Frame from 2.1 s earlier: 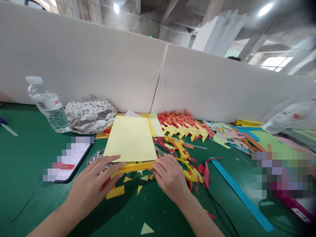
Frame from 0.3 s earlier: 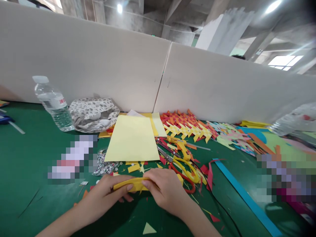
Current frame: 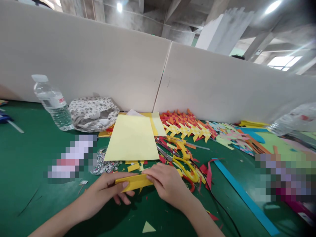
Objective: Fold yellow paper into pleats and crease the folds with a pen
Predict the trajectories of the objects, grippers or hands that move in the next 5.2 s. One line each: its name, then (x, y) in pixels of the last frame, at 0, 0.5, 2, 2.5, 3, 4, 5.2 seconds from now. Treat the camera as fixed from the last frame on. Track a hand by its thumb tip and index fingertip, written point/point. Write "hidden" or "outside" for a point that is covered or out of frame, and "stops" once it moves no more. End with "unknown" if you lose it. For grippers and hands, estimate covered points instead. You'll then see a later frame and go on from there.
yellow pleated paper: (140, 181) (145, 174) (145, 168) (144, 162) (143, 154) (146, 172) (137, 180)
left hand: (130, 181)/(137, 175) (130, 178)/(136, 171) (117, 173)/(127, 166) (116, 169)/(122, 164) (113, 167)/(118, 160) (123, 181)/(126, 175) (127, 187)/(128, 182)
right hand: (150, 175)/(143, 174) (140, 185)/(141, 184) (153, 175)/(158, 175) unknown

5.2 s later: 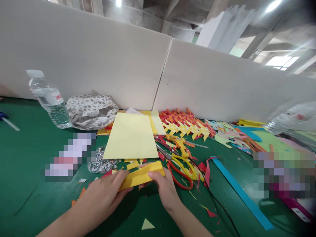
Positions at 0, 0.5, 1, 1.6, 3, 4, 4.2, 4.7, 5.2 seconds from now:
yellow pleated paper: (136, 178) (138, 179) (134, 188) (130, 194) (137, 188) (178, 192) (176, 193) (171, 186) (154, 176)
left hand: (126, 185)/(127, 180) (128, 184)/(130, 189) (137, 189)/(135, 199) (141, 188)/(138, 200) (139, 191)/(134, 201) (134, 181)/(131, 197) (134, 184)/(131, 202) (132, 183)/(129, 201) (135, 188)/(134, 205)
right hand: (148, 171)/(144, 168) (139, 174)/(142, 174) (132, 184)/(136, 184) (131, 183)/(136, 181) (141, 171)/(149, 190) (137, 177)/(144, 196) (134, 183)/(138, 206) (141, 177)/(139, 198) (144, 173)/(146, 187)

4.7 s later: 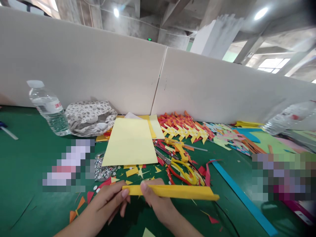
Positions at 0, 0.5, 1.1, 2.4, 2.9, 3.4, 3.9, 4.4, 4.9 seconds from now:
yellow pleated paper: (170, 192) (154, 182) (153, 180) (150, 159) (145, 173) (147, 172) (145, 166) (148, 162) (147, 158)
left hand: (131, 190)/(129, 209) (134, 195)/(133, 213) (132, 194)/(130, 212) (141, 179)/(131, 180) (145, 178)/(143, 184) (145, 185)/(143, 183) (143, 185)/(134, 183) (143, 189)/(140, 181) (138, 171)/(137, 172)
right hand: (140, 183)/(138, 206) (143, 180)/(145, 194) (176, 158)/(179, 180) (147, 168)/(150, 177) (149, 167)/(149, 175) (154, 166)/(152, 167) (147, 172)/(147, 171) (145, 173)/(144, 174) (157, 164)/(158, 171)

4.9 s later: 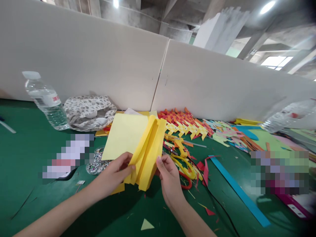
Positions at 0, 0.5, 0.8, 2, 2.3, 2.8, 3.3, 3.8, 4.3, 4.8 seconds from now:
yellow pleated paper: (147, 153) (141, 150) (145, 131) (134, 164) (134, 164) (133, 158) (123, 149) (124, 149) (124, 150) (129, 153)
dark purple pen: hidden hidden hidden hidden (172, 138) (164, 162) (125, 203) (146, 211) (136, 182) (140, 179)
small paper scraps: (132, 179) (132, 179) (132, 179) (132, 179) (132, 179) (132, 179) (133, 174) (142, 165) (137, 163) hidden
left hand: (137, 165)/(137, 166) (126, 146)/(121, 145) (115, 134)/(109, 134) (110, 166)/(106, 150) (120, 192)/(124, 186) (114, 171)/(113, 169) (109, 166)/(107, 166) (107, 167)/(106, 165) (108, 168)/(106, 166) (111, 172)/(110, 172)
right hand: (157, 158)/(158, 165) (159, 155)/(158, 153) (180, 145)/(179, 143) (169, 147)/(163, 144) (178, 144)/(173, 138) (165, 162)/(163, 164) (131, 196)/(129, 196) (143, 208)/(144, 208) (137, 182)/(139, 182) (147, 157)/(145, 157)

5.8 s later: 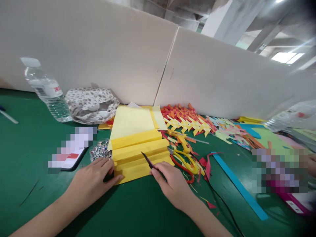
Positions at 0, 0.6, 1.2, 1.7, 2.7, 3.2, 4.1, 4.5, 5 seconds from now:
dark purple pen: (153, 168) (162, 176) (152, 181) (145, 180) (180, 169) (152, 182) (159, 188) (180, 167) (160, 190)
left hand: (119, 174)/(109, 176) (123, 181)/(123, 177) (134, 201)/(139, 196) (130, 190)/(128, 175) (118, 179)/(108, 194) (117, 171)/(107, 174) (117, 171)/(109, 171) (116, 173)/(109, 172) (118, 173)/(113, 168)
right hand: (153, 170)/(152, 176) (163, 167)/(157, 183) (154, 174)/(147, 191) (146, 176)/(134, 183) (170, 160)/(170, 169) (157, 175)/(152, 181) (160, 188)/(154, 184) (181, 168)/(177, 161) (161, 190)/(154, 189)

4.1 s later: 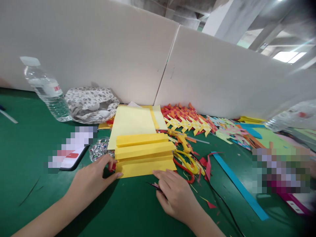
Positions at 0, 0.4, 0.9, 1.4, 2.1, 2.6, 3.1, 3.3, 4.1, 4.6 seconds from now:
dark purple pen: (159, 188) (181, 167) (160, 190) (159, 192) (159, 194) (160, 193) (159, 194) (159, 194) (158, 193) (143, 191)
left hand: (117, 171)/(109, 171) (116, 172)/(109, 172) (118, 173)/(113, 168) (112, 161)/(109, 158) (118, 165)/(112, 157) (118, 168)/(112, 154) (115, 159)/(112, 155) (116, 164)/(113, 154) (120, 173)/(120, 150) (119, 175)/(122, 155)
right hand: (160, 188)/(154, 184) (181, 168)/(177, 161) (161, 190)/(155, 189) (162, 191)/(155, 188) (160, 194)/(156, 191) (157, 195)/(159, 192) (157, 194)/(158, 194) (157, 193)/(158, 193) (157, 193)/(157, 192) (141, 194)/(141, 193)

